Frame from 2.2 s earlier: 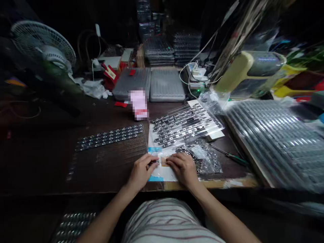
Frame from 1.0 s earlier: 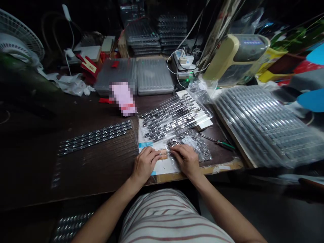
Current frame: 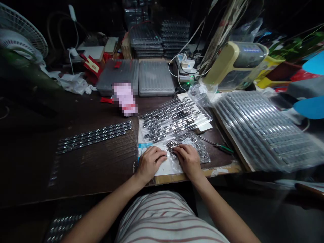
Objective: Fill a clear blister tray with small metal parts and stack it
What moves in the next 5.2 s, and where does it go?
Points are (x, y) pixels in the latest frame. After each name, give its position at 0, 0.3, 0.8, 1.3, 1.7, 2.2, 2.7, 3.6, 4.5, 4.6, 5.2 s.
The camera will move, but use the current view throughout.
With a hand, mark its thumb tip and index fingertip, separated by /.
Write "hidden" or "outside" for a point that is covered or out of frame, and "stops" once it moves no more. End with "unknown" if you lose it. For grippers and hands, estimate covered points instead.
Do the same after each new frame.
small metal link band: (144, 146) (142, 143) (138, 137) (127, 132) stops
small metal link band: hidden hidden hidden hidden (144, 134) (147, 154) (158, 156) (150, 153) hidden hidden (112, 141)
left hand: (166, 156)/(168, 153) (166, 156)/(167, 153) (145, 136)/(145, 134) (131, 131)/(133, 130) (146, 134)/(146, 135) (150, 154)/(152, 151) (159, 156)/(161, 154) (154, 151)/(156, 150) (167, 157)/(169, 157) (165, 155)/(168, 154) (119, 138)/(120, 137)
right hand: (175, 150)/(174, 149) (178, 149)/(175, 148) (169, 153)/(167, 153) (159, 155)/(158, 155) (172, 153)/(171, 145) (176, 151)/(173, 148) (177, 152)/(174, 149) (172, 153)/(170, 145) (179, 151)/(176, 148) (180, 151)/(176, 148) (160, 155)/(159, 155)

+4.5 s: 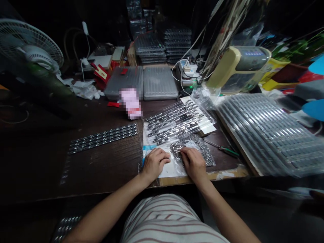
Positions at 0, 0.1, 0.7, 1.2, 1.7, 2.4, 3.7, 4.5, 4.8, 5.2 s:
small metal link band: hidden hidden hidden (146, 134) (152, 155) (162, 157) hidden (117, 142) hidden hidden
left hand: (171, 159)/(172, 159) (168, 157)/(171, 156) (124, 140)/(125, 139) (147, 134)/(148, 134) (156, 155)/(157, 152) (163, 158)/(165, 156) (170, 159)/(172, 156) (122, 139)/(123, 138) (146, 130)/(146, 130) (147, 133)/(150, 130)
right hand: (182, 153)/(180, 151) (183, 153)/(179, 150) (163, 157)/(162, 157) (177, 156)/(177, 148) (179, 152)/(178, 150) (180, 154)/(176, 152) (180, 152)/(177, 149) (162, 157)/(161, 157) (168, 156)/(166, 149) (180, 155)/(177, 152)

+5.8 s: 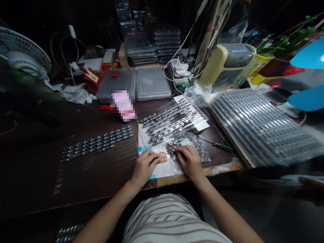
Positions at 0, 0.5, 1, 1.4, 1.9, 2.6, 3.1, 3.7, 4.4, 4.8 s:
small metal link band: (157, 158) (158, 158) (150, 155) hidden hidden hidden hidden hidden hidden hidden
small metal link band: hidden hidden hidden hidden hidden hidden (148, 140) (110, 143) (110, 146) (141, 160)
left hand: (159, 158)/(161, 155) (159, 158)/(160, 156) (154, 152)/(155, 151) (166, 158)/(167, 155) (166, 159)/(168, 158) (122, 141)/(124, 140) (152, 140)/(152, 139) (111, 141)/(116, 137) (108, 144)/(110, 144) (139, 160)/(143, 159)
right hand: (178, 151)/(175, 150) (166, 155)/(166, 155) (171, 154)/(167, 147) (176, 151)/(174, 150) (178, 151)/(175, 150) (157, 157)/(156, 157) (176, 155)/(174, 151) stops

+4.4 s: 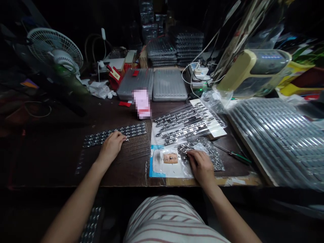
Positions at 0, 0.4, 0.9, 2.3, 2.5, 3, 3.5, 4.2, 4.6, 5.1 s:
small metal link band: (126, 140) (154, 158) (163, 158) (162, 154) (167, 155) (171, 155) (175, 155) (143, 139) hidden hidden
small metal link band: hidden hidden hidden hidden hidden hidden hidden hidden (153, 134) (165, 158)
left hand: (125, 137)/(126, 138) (152, 157)/(155, 156) (163, 160)/(165, 158) (165, 153)/(168, 152) (171, 154)/(173, 153) (178, 160)/(180, 157) (173, 154)/(176, 152) (147, 137)/(148, 136) (156, 134)/(157, 132) (168, 158)/(170, 156)
right hand: (190, 155)/(188, 153) (191, 156)/(187, 154) (190, 157)/(186, 154) (182, 159)/(179, 157) (182, 158)/(180, 158) (187, 155)/(182, 152) (180, 157)/(178, 156) (172, 158)/(169, 156) (190, 162)/(187, 152) (189, 154)/(187, 153)

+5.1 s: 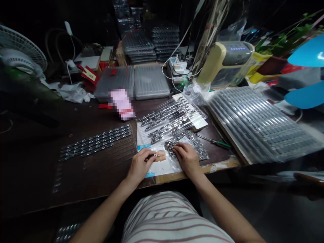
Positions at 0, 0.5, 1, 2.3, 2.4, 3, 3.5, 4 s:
small metal link band: (151, 157) (157, 155) (149, 154) hidden hidden (111, 145) hidden hidden
small metal link band: hidden hidden hidden hidden hidden hidden (140, 124) (146, 154)
left hand: (154, 156)/(156, 154) (158, 156)/(160, 154) (152, 152)/(154, 151) (164, 156)/(166, 155) (165, 157)/(167, 156) (116, 141)/(116, 141) (143, 122)/(143, 123) (150, 155)/(153, 152)
right hand: (175, 149)/(173, 148) (180, 149)/(175, 145) (158, 155)/(159, 155) (176, 150)/(173, 147) (177, 149)/(173, 147) (157, 155)/(157, 155) (172, 154)/(169, 147) (173, 150)/(172, 149)

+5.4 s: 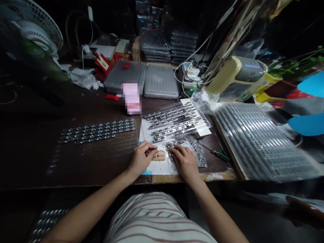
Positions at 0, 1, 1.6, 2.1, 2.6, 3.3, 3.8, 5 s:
small metal link band: (151, 151) hidden (113, 137) hidden hidden hidden hidden hidden
small metal link band: hidden hidden hidden (150, 139) (153, 154) (159, 155) (149, 151) hidden
left hand: (157, 150)/(158, 149) (165, 155)/(166, 154) (120, 134)/(120, 133) (153, 139)/(154, 139) (157, 155)/(158, 153) (159, 155)/(161, 155) (154, 149)/(155, 149) (166, 157)/(166, 157)
right hand: (172, 153)/(170, 148) (175, 152)/(171, 149) (157, 154)/(156, 154) (172, 156)/(170, 152) (176, 152)/(172, 149) (168, 154)/(166, 152) (164, 154)/(162, 148) (173, 152)/(168, 147)

